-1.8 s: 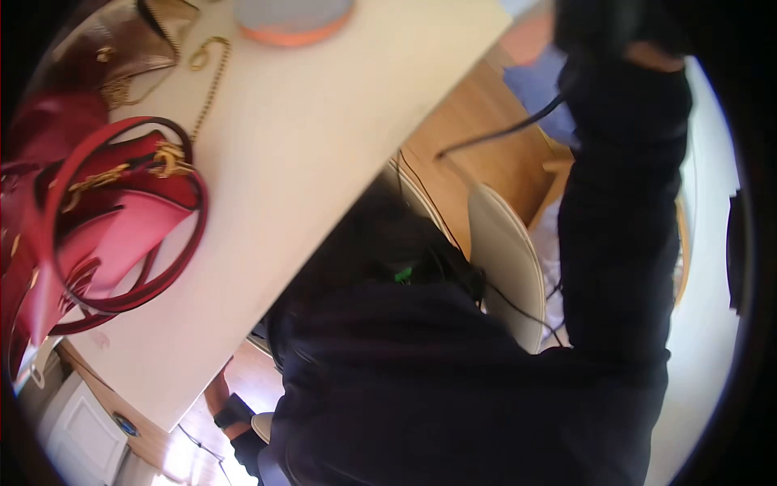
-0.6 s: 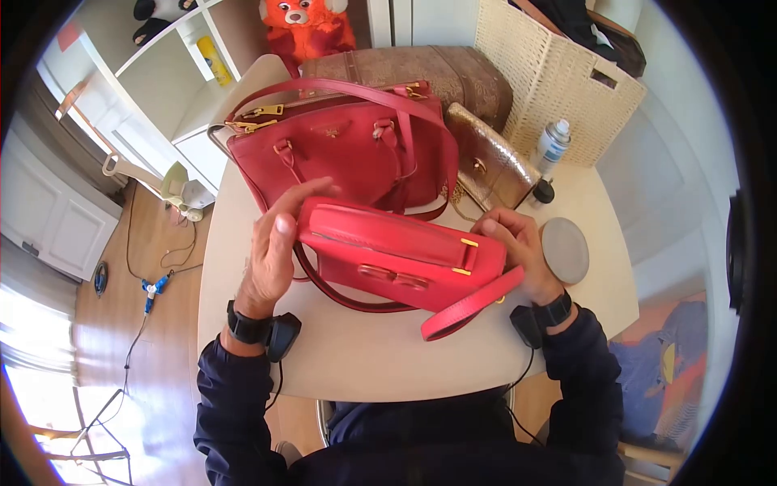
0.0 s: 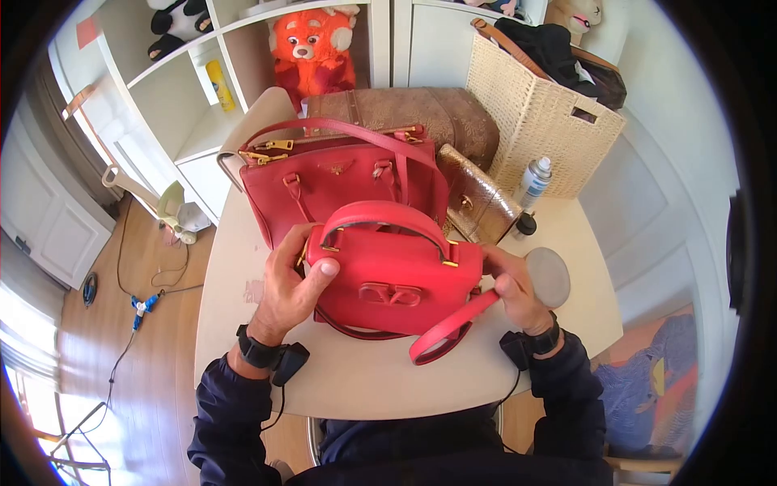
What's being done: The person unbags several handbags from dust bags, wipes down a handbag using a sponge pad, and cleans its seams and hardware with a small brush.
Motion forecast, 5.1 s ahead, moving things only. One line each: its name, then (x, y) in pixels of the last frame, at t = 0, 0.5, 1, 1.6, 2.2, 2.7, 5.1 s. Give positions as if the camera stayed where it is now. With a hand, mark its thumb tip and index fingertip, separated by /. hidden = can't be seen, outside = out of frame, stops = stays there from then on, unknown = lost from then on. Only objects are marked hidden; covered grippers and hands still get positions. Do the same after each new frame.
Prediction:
small red handbag with V logo: (391, 279) (395, 280) (392, 268) (387, 250) (375, 230) (380, 239) (381, 240)
left hand: (339, 263)/(325, 231) (345, 258)/(328, 232) (334, 250)/(315, 229) (344, 249)/(310, 220) (337, 218)/(309, 198) (344, 232)/(312, 201) unknown
right hand: (501, 280)/(465, 266) (494, 281)/(462, 258) (472, 299)/(461, 228) (442, 279)/(440, 241) (431, 248)/(430, 214) (437, 255)/(447, 213) (667, 417)/(700, 364)

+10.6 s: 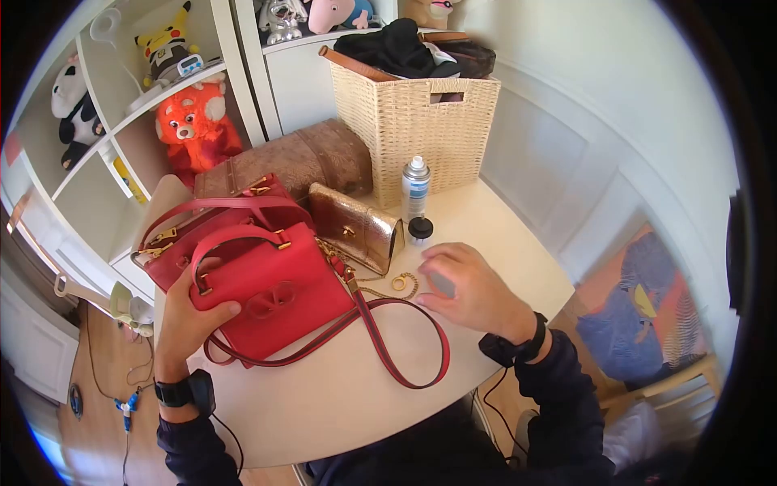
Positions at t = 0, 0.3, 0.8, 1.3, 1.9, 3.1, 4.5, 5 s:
small red handbag with V logo: (272, 289) (271, 293) (275, 293) (277, 291) (273, 290) (241, 283) (272, 293) (274, 291)
left hand: (238, 310)/(221, 266) (235, 319)/(222, 286) (240, 327)/(230, 296) (245, 331)/(233, 299) (245, 329)/(232, 299) (212, 313)/(200, 292) (244, 329)/(235, 302) (246, 329)/(235, 302)
right hand: (421, 304)/(423, 280) (446, 312)/(449, 262) (447, 305)/(447, 260) (447, 305)/(449, 259) (448, 298)/(449, 258) (442, 298)/(447, 258) (447, 305)/(447, 261) (449, 305)/(448, 261)

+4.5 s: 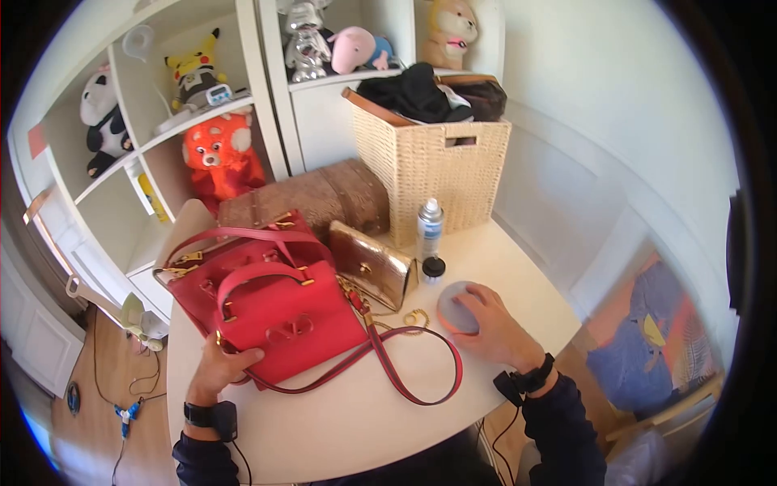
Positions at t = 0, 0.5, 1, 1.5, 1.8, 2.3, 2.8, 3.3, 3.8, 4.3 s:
small red handbag with V logo: (289, 322) (290, 321) (294, 321) (294, 322) (293, 323) (293, 318) (287, 312) (276, 310) (269, 307) (269, 309)
left hand: (261, 352)/(254, 327) (262, 352)/(254, 327) (264, 351)/(255, 326) (262, 352)/(253, 327) (262, 352)/(253, 327) (262, 350)/(257, 325) (254, 343)/(247, 318) (241, 336)/(227, 308) (231, 332)/(222, 311) (235, 331)/(227, 310)

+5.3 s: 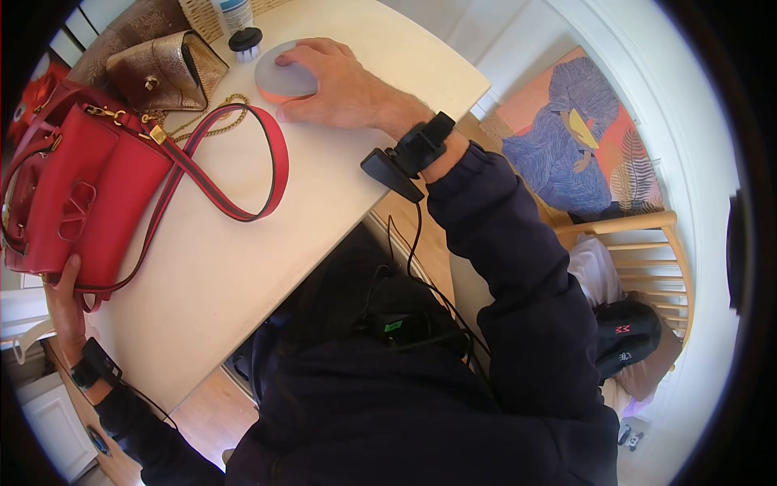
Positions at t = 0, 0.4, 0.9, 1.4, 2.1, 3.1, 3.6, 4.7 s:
small red handbag with V logo: (92, 200) (93, 201) (92, 200) (92, 200) (90, 201) (96, 196) (88, 200) (104, 294)
left hand: (70, 259)/(63, 240) (69, 258)/(62, 239) (70, 258)/(63, 240) (70, 259)/(64, 240) (70, 259)/(65, 242) (75, 259)/(64, 239) (74, 254)/(65, 230) (62, 330)/(74, 265)

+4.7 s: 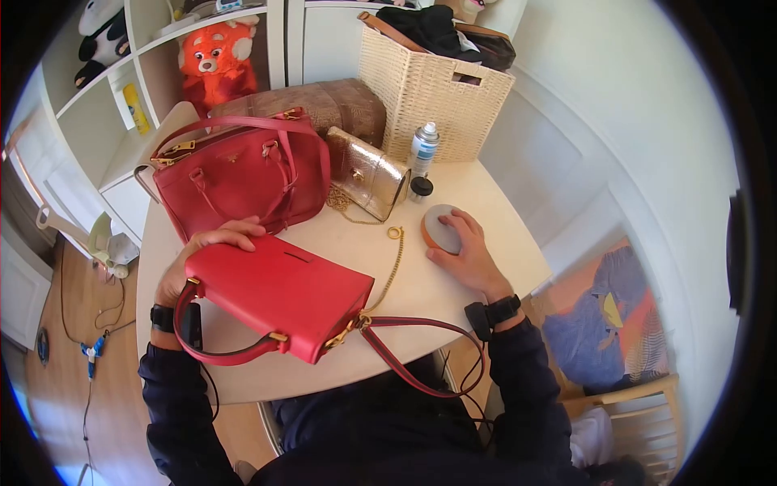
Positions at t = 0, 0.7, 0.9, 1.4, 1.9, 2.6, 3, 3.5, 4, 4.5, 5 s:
small red handbag with V logo: (282, 292) (288, 275) (288, 274) (303, 266) (300, 263) (295, 267) (290, 271) (291, 271) (290, 270) (290, 271) (283, 268)
round gray and orange sponge pad: (444, 230) (443, 229) (445, 229) (446, 230) (444, 229) (321, 262) (309, 241) (324, 263) (327, 253) (320, 242) (316, 300)
left hand: (223, 283)/(253, 251) (244, 257)/(248, 214) (240, 245)/(244, 222) (203, 271)/(243, 217) (245, 220)/(269, 222) (243, 220)/(268, 229) (244, 223)/(265, 230) (245, 223)/(263, 229) (244, 223)/(264, 231) (239, 219)/(264, 229) (236, 229)/(256, 240)
right hand: (433, 254)/(443, 219) (432, 254)/(442, 219) (434, 254)/(444, 219) (432, 255)/(444, 220) (432, 254)/(442, 222) (332, 308)/(319, 252) (313, 284)/(307, 233) (337, 313)/(321, 262) (338, 299)/(326, 251) (334, 292)/(316, 246) (341, 353)/(308, 306)

